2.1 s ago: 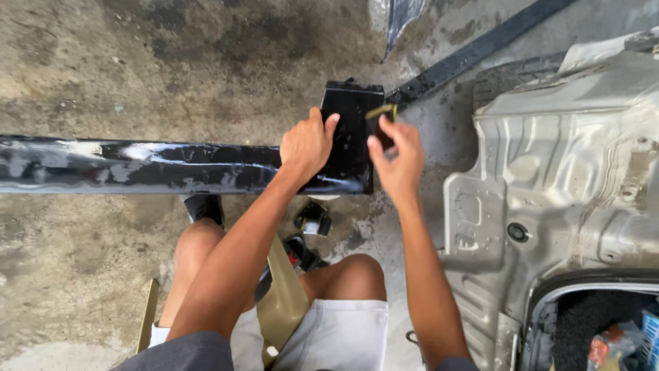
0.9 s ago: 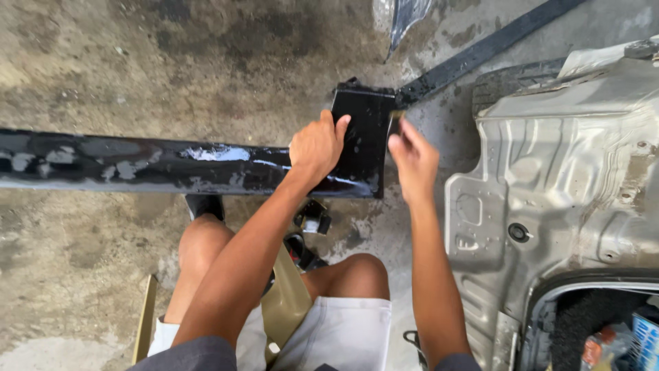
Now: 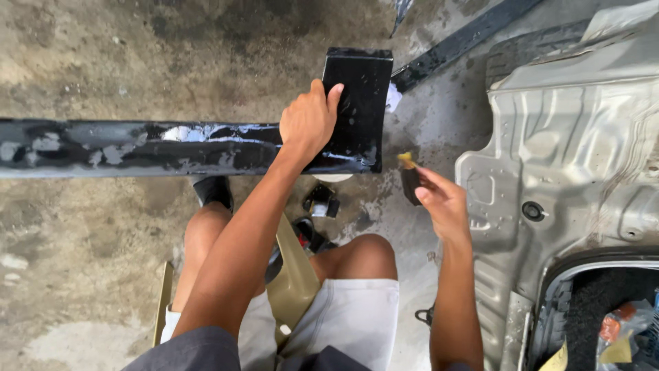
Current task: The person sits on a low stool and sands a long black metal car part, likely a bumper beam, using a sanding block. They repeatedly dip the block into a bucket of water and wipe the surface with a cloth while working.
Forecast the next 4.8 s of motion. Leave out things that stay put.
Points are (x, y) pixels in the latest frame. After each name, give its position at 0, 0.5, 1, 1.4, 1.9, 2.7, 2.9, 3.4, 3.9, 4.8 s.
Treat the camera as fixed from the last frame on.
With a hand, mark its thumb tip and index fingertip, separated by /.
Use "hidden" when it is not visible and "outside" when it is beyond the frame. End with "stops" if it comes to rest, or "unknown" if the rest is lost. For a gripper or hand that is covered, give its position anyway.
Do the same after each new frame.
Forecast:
long black car side skirt: (235, 147) (240, 154) (249, 152) (249, 152) (249, 152) (243, 156) (239, 159) (245, 153) (226, 136) (226, 129)
sanding block wrapped in black and yellow sandpaper: (410, 178) (408, 73) (404, 179) (416, 182) (370, 182) hidden hidden hidden hidden hidden
left hand: (340, 86)/(318, 98) (348, 97)/(326, 109) (353, 92)/(332, 104) (354, 91)/(333, 102) (355, 92)/(333, 103) (358, 100)/(335, 107) (358, 101)/(334, 111) (353, 95)/(334, 106) (330, 75)/(311, 88) (325, 69)/(307, 85)
right hand: (413, 189)/(416, 167) (400, 90)/(412, 68) (386, 195)/(400, 177) (378, 188)/(398, 176) (357, 189)/(375, 173) (371, 168)/(374, 152) (341, 150)/(342, 134) (342, 139)/(341, 125) (310, 130)/(310, 117) (305, 123)/(306, 110)

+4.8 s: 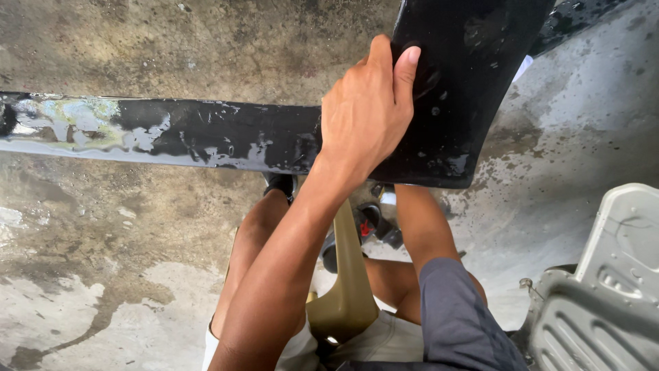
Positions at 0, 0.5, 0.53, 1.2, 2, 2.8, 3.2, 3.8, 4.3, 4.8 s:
long black car side skirt: (276, 139) (277, 141) (277, 142) (279, 139) (278, 136) (264, 128) (262, 121) (259, 123) (246, 150) (248, 145)
sanding block wrapped in black and yellow sandpaper: hidden hidden hidden hidden hidden (453, 82) (437, 86) (437, 101) (416, 145) (416, 124)
left hand: (415, 51)/(386, 71) (420, 54)/(390, 69) (420, 54)/(390, 70) (419, 51)/(389, 69) (423, 53)/(391, 41) (428, 110)/(409, 86) (414, 109)/(403, 75) (418, 139)/(423, 76) (379, 180)/(416, 122) (391, 155)/(414, 109)
right hand: (383, 105)/(387, 84) (413, 104)/(417, 84) (413, 105)/(418, 85) (407, 110)/(419, 88) (413, 119)/(428, 93) (446, 119)/(499, 60) (424, 124)/(461, 76) (425, 116)/(457, 94) (390, 140)/(432, 129) (389, 131)/(433, 122)

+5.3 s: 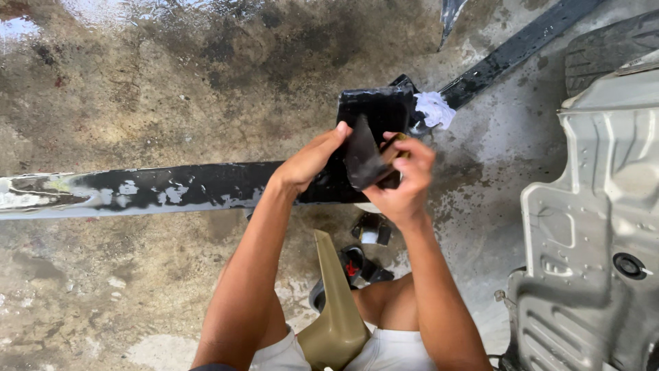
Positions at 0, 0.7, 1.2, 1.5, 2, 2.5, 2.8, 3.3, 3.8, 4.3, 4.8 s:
sanding block wrapped in black and yellow sandpaper: (373, 157) (384, 155) (362, 152) (386, 153) (382, 145) (373, 147) (385, 146) (385, 142) (367, 125) stops
left hand: (344, 131)/(360, 136) (364, 142)/(366, 149) (360, 166)/(355, 130) (372, 155)/(370, 142) (369, 145)/(364, 134) (369, 148)/(360, 135) (369, 141)/(361, 129) (369, 144)/(362, 127) (358, 155)/(360, 125) (360, 153)/(364, 128) (367, 145)/(376, 126)
right hand: (357, 175)/(406, 157) (382, 168)/(417, 124) (365, 179)/(385, 126) (364, 174)/(399, 129) (408, 164)/(423, 143) (367, 164)/(377, 131) (400, 163)/(426, 125) (431, 156)/(415, 126) (400, 155)/(415, 128) (395, 150)/(407, 135) (378, 155)/(383, 136)

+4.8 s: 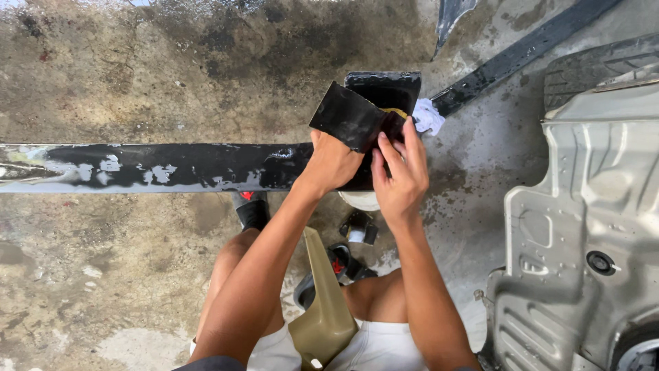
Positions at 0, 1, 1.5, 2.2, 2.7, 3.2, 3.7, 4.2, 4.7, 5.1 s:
long black car side skirt: (249, 167) (245, 166) (244, 166) (201, 163) (228, 159) (262, 163) (265, 164) (263, 165) (269, 164) (267, 169)
sanding block wrapped in black and yellow sandpaper: (366, 122) (371, 128) (365, 141) (383, 137) (394, 120) (413, 115) (411, 120) (391, 124) (395, 144) (404, 137)
left hand: (367, 142)/(376, 124) (362, 154)/(359, 123) (367, 160)/(365, 122) (397, 137)/(391, 110) (382, 142)/(385, 112) (392, 137)/(378, 118) (391, 139)/(377, 119) (394, 143)/(378, 120) (390, 149)/(379, 114) (397, 180)/(383, 132)

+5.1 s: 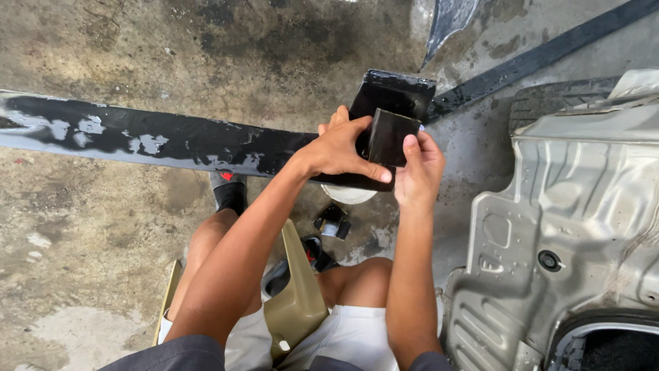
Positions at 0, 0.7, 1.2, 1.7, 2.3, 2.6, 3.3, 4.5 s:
long black car side skirt: (257, 151) (259, 152) (261, 148) (263, 144) (282, 146) (286, 144) (280, 144) (286, 145)
sanding block wrapped in black and yellow sandpaper: (394, 139) (403, 149) (396, 153) (407, 150) (466, 170) (433, 156) (427, 148) (424, 147)
left hand: (384, 178)/(374, 132) (371, 148)/(375, 136) (374, 150)/(378, 141) (395, 159)/(391, 140) (396, 146)/(394, 123) (402, 177)/(403, 126) (399, 168)/(401, 141) (403, 163)/(407, 136)
right hand: (410, 139)/(405, 128) (418, 157)/(417, 138) (404, 177)/(412, 144) (402, 178)/(419, 145) (500, 178)/(460, 152) (462, 166)/(438, 140) (442, 162)/(434, 134) (419, 164)/(435, 143)

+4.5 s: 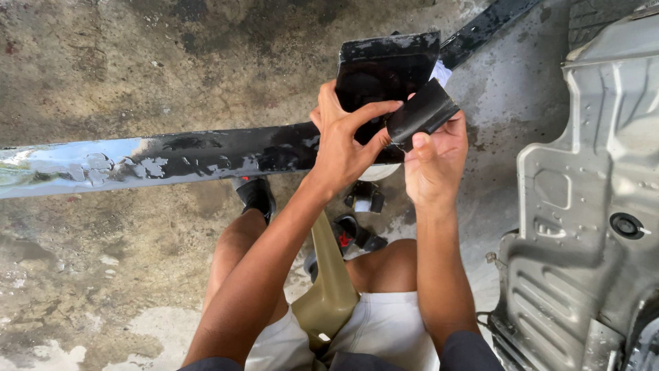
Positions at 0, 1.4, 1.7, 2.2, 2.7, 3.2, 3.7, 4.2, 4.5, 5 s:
long black car side skirt: (257, 150) (259, 150) (257, 152) (261, 154) (247, 146) (241, 155) (231, 180) (233, 181) (234, 187) (239, 182)
sanding block wrapped in black and yellow sandpaper: (422, 113) (412, 114) (412, 113) (495, 124) (480, 104) (466, 85) (397, 96) (410, 102) (387, 102) (420, 81)
left hand: (400, 137)/(398, 105) (391, 131)/(396, 112) (385, 131)/(397, 109) (357, 119)/(370, 87) (337, 95)/(336, 86) (340, 93)/(334, 76) (345, 119)/(333, 112) (344, 123)/(335, 117) (347, 124)/(342, 112) (351, 115)/(346, 100)
right hand: (417, 139)/(436, 104) (392, 146)/(423, 119) (390, 143)/(419, 116) (464, 147)/(480, 129) (360, 117)/(355, 104) (449, 89)/(467, 72) (381, 108)/(396, 84) (375, 112)/(395, 90) (371, 124)/(381, 97) (412, 119)/(393, 82)

